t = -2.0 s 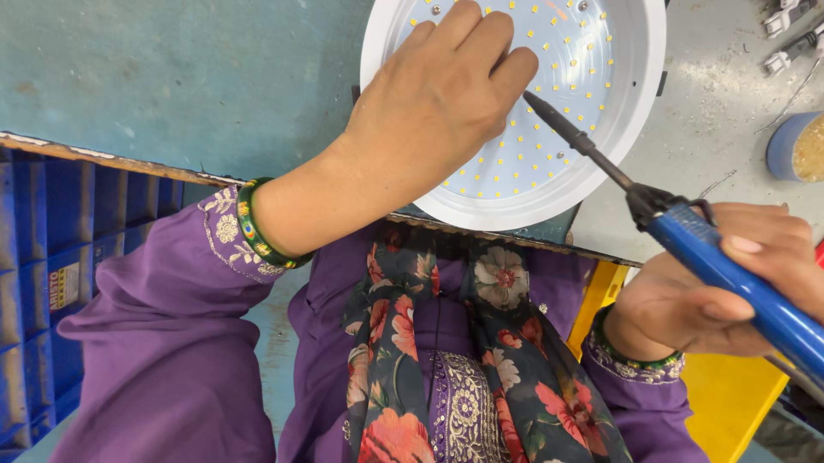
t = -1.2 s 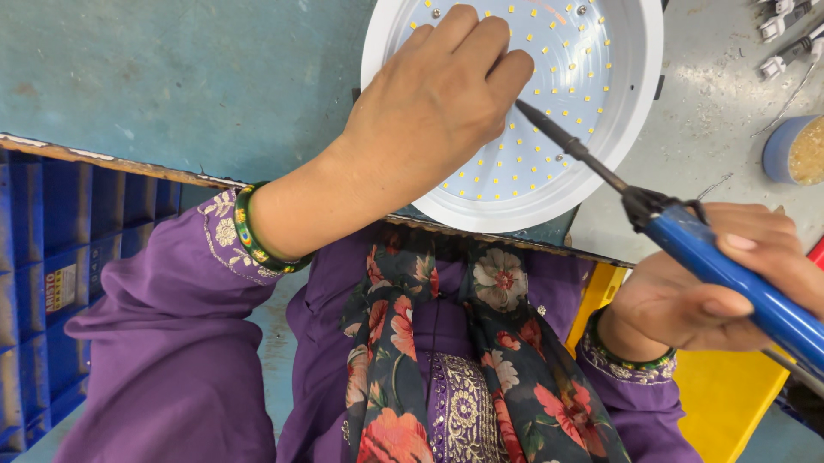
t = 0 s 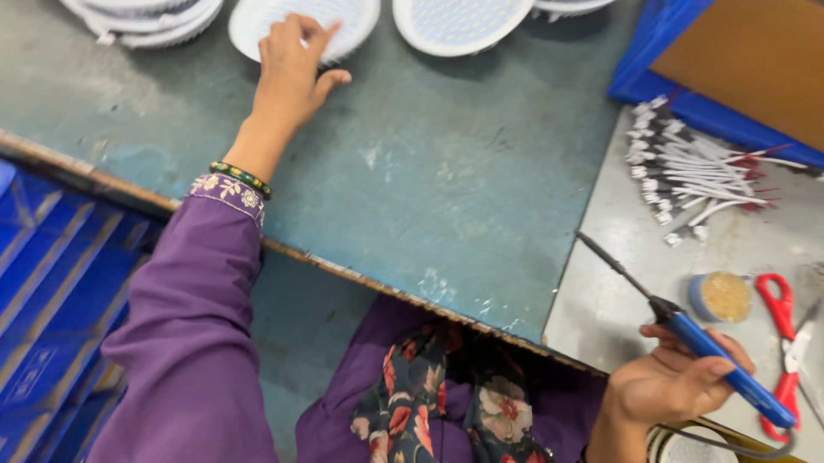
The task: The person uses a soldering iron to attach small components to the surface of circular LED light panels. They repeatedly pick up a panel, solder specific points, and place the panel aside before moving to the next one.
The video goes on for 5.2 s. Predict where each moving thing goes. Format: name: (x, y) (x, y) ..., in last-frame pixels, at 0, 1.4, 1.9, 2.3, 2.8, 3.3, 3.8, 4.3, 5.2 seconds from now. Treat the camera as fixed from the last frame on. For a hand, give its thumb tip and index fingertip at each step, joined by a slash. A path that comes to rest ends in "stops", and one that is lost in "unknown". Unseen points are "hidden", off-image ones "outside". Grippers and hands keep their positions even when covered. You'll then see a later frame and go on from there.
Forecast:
blue soldering iron: (685, 329) (636, 279) (623, 266) (614, 265) (610, 244) (609, 240) (614, 242) (601, 248) (598, 247)
round white LED panel: (304, 18) outside stops
round white LED panel: (461, 15) (492, 237) (496, 245) (505, 236) stops
left hand: (348, 80)/(345, 33) (470, 241)/(476, 236) (475, 233)/(482, 232) (482, 237)/(485, 227) (476, 224)/(476, 216) (476, 225)/(468, 220) (456, 209)/(446, 207) (475, 204)/(467, 208) (479, 233)/(476, 225)
right hand: (726, 371)/(711, 339) (684, 320)/(678, 280) (674, 303)/(655, 265) (655, 309)/(641, 275) (645, 292)/(627, 262) (638, 284)/(622, 254) stops

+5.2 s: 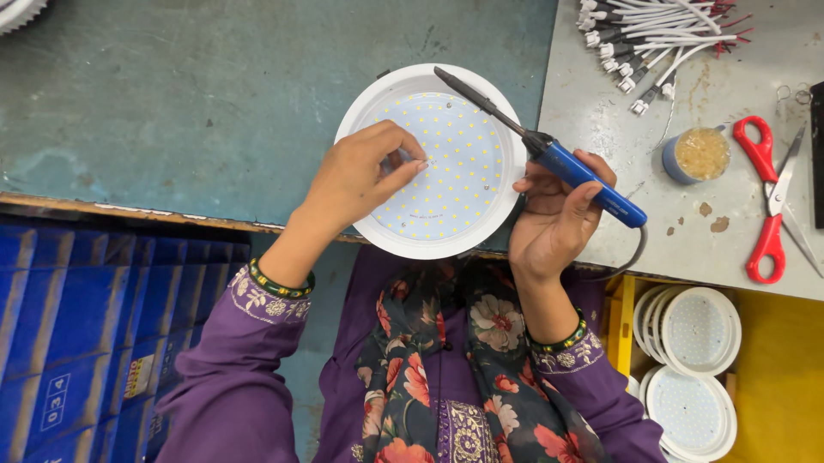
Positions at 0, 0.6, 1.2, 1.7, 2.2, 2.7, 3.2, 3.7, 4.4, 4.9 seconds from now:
blue soldering iron: (548, 154) (546, 156) (548, 155) (555, 160) (565, 194) (580, 211) (626, 242) (583, 235) (571, 226) (624, 201)
left hand: (419, 169)/(415, 161) (413, 155)/(407, 147) (425, 170)/(423, 157) (438, 164)/(433, 153) (439, 183)/(437, 170) (433, 202)/(435, 193) (438, 206)/(439, 193) (436, 208)/(437, 195) (439, 203)/(435, 192) (438, 200)/(433, 193)
right hand: (597, 187)/(582, 154) (597, 189)/(581, 156) (593, 186)/(574, 156) (598, 192)/(579, 161) (622, 227)/(597, 190) (624, 247)/(603, 217) (692, 272)/(690, 239) (617, 276)/(640, 232) (608, 265)/(628, 219) (652, 243)/(685, 213)

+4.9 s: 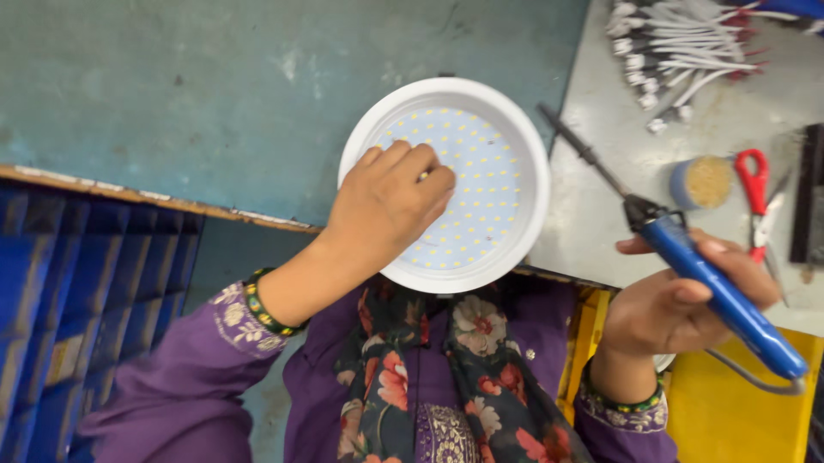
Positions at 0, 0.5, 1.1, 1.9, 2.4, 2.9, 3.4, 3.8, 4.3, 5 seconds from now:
blue soldering iron: (661, 234) (715, 273) (731, 281) (663, 276) (634, 268) (594, 253) (586, 250) (581, 247) (590, 248) (588, 252)
left hand: (444, 195)/(440, 188) (447, 174)/(448, 166) (442, 152)/(442, 143) (443, 180)/(437, 174) (432, 199)/(444, 180) (430, 198)/(443, 177) (432, 195)/(436, 183) (433, 195)/(436, 188) (447, 187)/(435, 179) (438, 188)/(440, 179)
right hand: (693, 293)/(721, 254) (747, 330)/(749, 289) (769, 340)/(765, 300) (720, 334)/(732, 286) (696, 336)/(709, 280) (622, 301)/(643, 254) (614, 295)/(632, 247) (607, 292)/(627, 244) (625, 298)/(646, 251) (622, 302)/(643, 252)

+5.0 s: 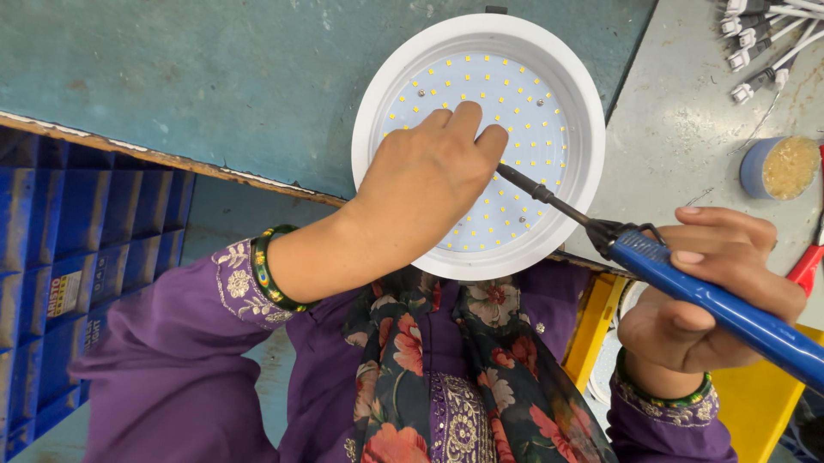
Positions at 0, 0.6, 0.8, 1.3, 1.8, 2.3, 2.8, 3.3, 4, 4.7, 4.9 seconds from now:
blue soldering iron: (646, 257) (637, 254) (640, 252) (634, 253) (637, 255) (636, 257) (651, 258) (659, 248) (664, 231) (678, 232) (676, 237)
left hand: (466, 162)/(470, 152) (460, 162)/(464, 152) (461, 162)/(470, 153) (467, 155)/(472, 147) (466, 154)/(470, 146) (470, 153)/(472, 146) (463, 150)/(467, 142) (467, 158)/(453, 154) (466, 158)/(452, 153) (466, 154)/(452, 152) (470, 152)/(458, 149)
right hand: (686, 323)/(713, 262) (674, 309)/(701, 255) (674, 312)/(704, 258) (668, 304)/(695, 254) (674, 312)/(700, 259) (669, 312)/(693, 261) (701, 320)/(716, 265) (719, 304)/(725, 255) (735, 271)/(713, 232) (761, 275)/(741, 237) (752, 287)/(744, 245)

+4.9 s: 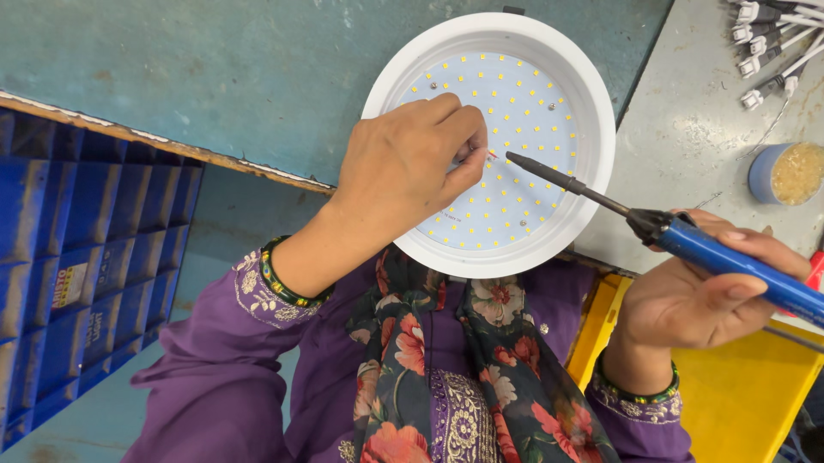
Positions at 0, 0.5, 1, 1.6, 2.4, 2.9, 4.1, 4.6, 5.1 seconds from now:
blue soldering iron: (677, 237) (661, 247) (647, 248) (643, 248) (631, 262) (627, 258) (678, 178) (660, 165) (669, 183)
left hand: (480, 148)/(468, 145) (476, 154)/(477, 141) (474, 166)/(479, 147) stops
right hand: (751, 284)/(743, 245) (718, 309)/(736, 258) (696, 302)/(714, 248) (683, 301)/(703, 252) (665, 316)/(695, 269) (660, 316)/(691, 266) (794, 233)/(757, 179) (779, 208)/(729, 154) (790, 229)/(751, 181)

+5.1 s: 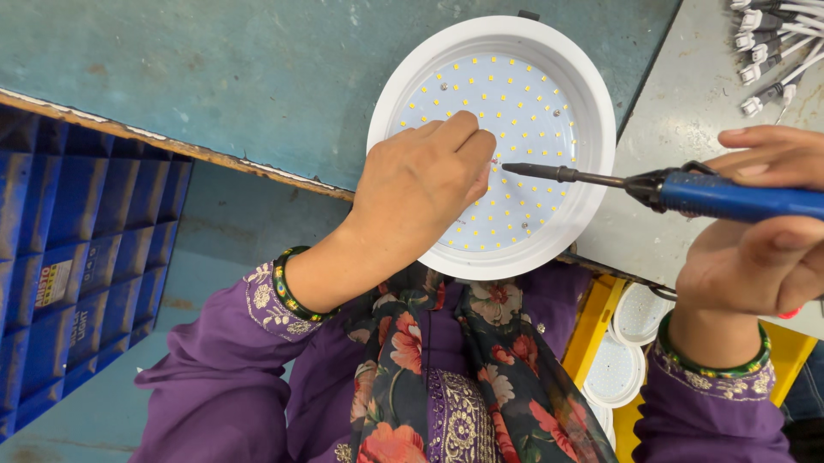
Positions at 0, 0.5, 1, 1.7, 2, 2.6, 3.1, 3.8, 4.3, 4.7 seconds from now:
blue soldering iron: (677, 192) (665, 178) (687, 193) (687, 175) (690, 168) (692, 218) (668, 251) (656, 253) (641, 266) (661, 275)
right hand: (799, 241)/(758, 192) (773, 226)/(736, 165) (810, 252)/(767, 197) (815, 202)/(759, 166) (823, 187)/(764, 159) (799, 263)/(765, 219) (732, 312)/(742, 262) (712, 318)/(721, 262) (681, 333)/(706, 281) (710, 349)/(731, 289)

